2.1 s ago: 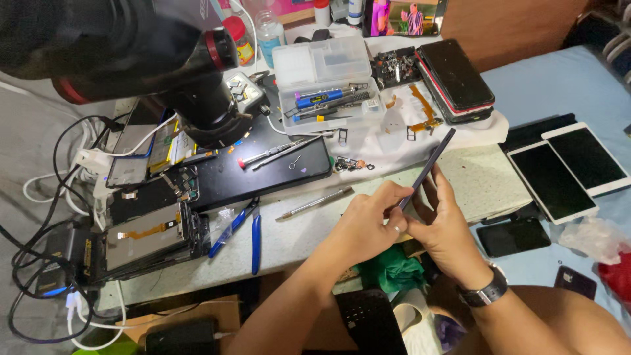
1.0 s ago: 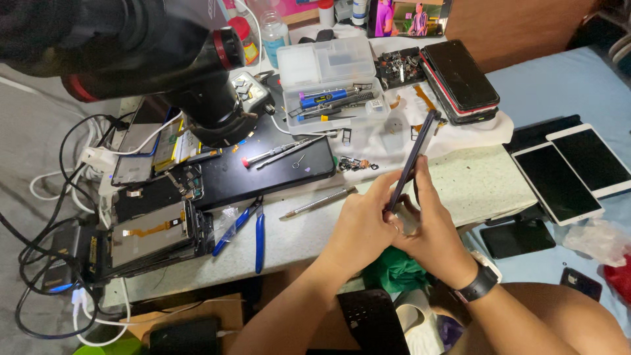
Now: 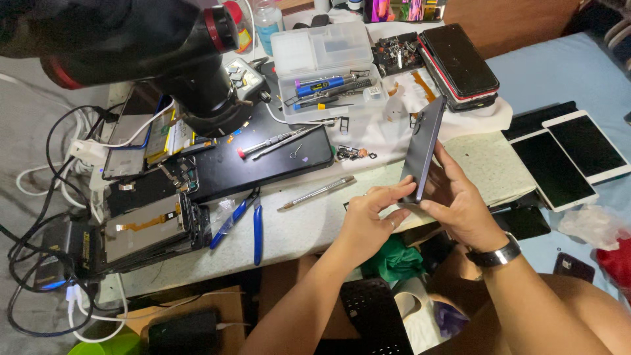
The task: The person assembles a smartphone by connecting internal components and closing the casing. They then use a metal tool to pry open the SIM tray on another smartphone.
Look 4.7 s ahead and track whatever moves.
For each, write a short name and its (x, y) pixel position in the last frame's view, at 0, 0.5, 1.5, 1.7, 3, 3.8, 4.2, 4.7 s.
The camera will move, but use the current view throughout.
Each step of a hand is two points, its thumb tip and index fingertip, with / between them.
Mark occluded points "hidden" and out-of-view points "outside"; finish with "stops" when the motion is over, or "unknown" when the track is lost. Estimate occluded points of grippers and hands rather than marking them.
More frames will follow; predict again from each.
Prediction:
dark gray smartphone: (423, 150) (415, 154) (428, 159) (423, 160) (391, 151) (339, 145) (347, 150) (367, 161)
left hand: (408, 215)/(414, 185) (410, 212)/(405, 192) (408, 219)/(412, 209) (408, 220)/(407, 203) (354, 196)/(356, 177) (316, 169)/(318, 168) (325, 164)/(325, 163) (340, 164)/(345, 174)
right hand: (421, 206)/(433, 140) (417, 209)/(426, 145) (452, 150)/(444, 133) (448, 150)/(437, 133) (399, 145)/(397, 130) (326, 145)/(344, 107) (336, 152)/(359, 108) (360, 164)/(379, 118)

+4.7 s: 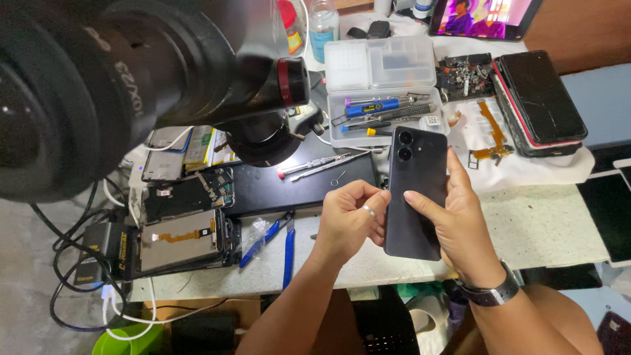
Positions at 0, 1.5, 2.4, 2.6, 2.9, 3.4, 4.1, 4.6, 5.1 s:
dark gray smartphone: (417, 193) (454, 237) (463, 226) (472, 226) (449, 224) (417, 208) stops
silver metal pry knife: (343, 244) (343, 244) (343, 244) (343, 244) (358, 244) (342, 199) (387, 259) stops
small black SIM tray: hidden (370, 248) (337, 214) (340, 215) (338, 216) (335, 218) (330, 221) stops
left hand: (386, 192)/(389, 202) (366, 249)/(363, 247) (336, 228)/(339, 225) (337, 228)/(341, 222) (342, 230)/(345, 226) (353, 188)/(349, 176) (395, 226)/(396, 224) (395, 226)/(396, 225) (402, 221)/(401, 210)
right hand: (409, 196)/(439, 143) (472, 267)/(469, 212) (479, 252)/(482, 204) (489, 250)/(491, 201) (471, 240)/(467, 199) (436, 219)/(434, 185) (433, 218)/(433, 196) stops

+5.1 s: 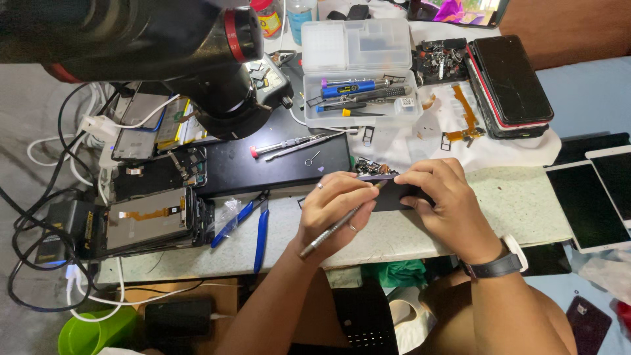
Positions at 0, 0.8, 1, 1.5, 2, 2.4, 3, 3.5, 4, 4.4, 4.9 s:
silver metal pry knife: (340, 223) (340, 223) (342, 222) (343, 221) (343, 218) (346, 175) (347, 143) (365, 229) (352, 145) (351, 151) (362, 220)
left hand: (373, 202)/(370, 191) (366, 205)/(369, 196) (365, 204)/(369, 195) (366, 201)/(369, 196) (368, 200)/(368, 192) (367, 181)/(369, 174) (373, 166)/(368, 160) (371, 200)/(379, 188) (372, 169)/(370, 162) (370, 170)/(371, 163) (370, 198)/(377, 187)

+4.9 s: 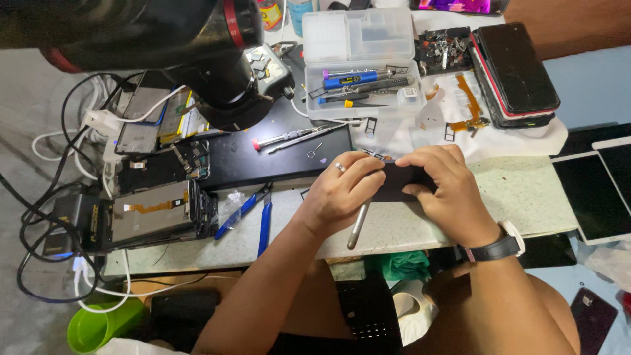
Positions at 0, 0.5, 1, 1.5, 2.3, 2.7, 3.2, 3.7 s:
dark gray smartphone: (391, 182) (390, 182) (393, 182) (394, 183) (389, 184) (390, 183) (387, 178) (377, 188)
silver metal pry knife: (363, 210) (356, 131) (351, 155) (353, 198) (353, 131) (350, 144) (315, 163) (315, 175)
left hand: (371, 189)/(378, 177) (373, 157)/(373, 152) (372, 162)/(372, 156) (371, 182)/(376, 174) (370, 159)/(370, 152) (372, 161)/(369, 155) (347, 159)/(346, 152) (345, 164)/(342, 157)
right hand: (408, 190)/(403, 162) (408, 191)/(403, 163) (407, 190)/(406, 160) (408, 190)/(406, 162) (411, 190)/(405, 168) (407, 191)/(399, 165) (404, 183)/(397, 158) (389, 164)/(391, 162)

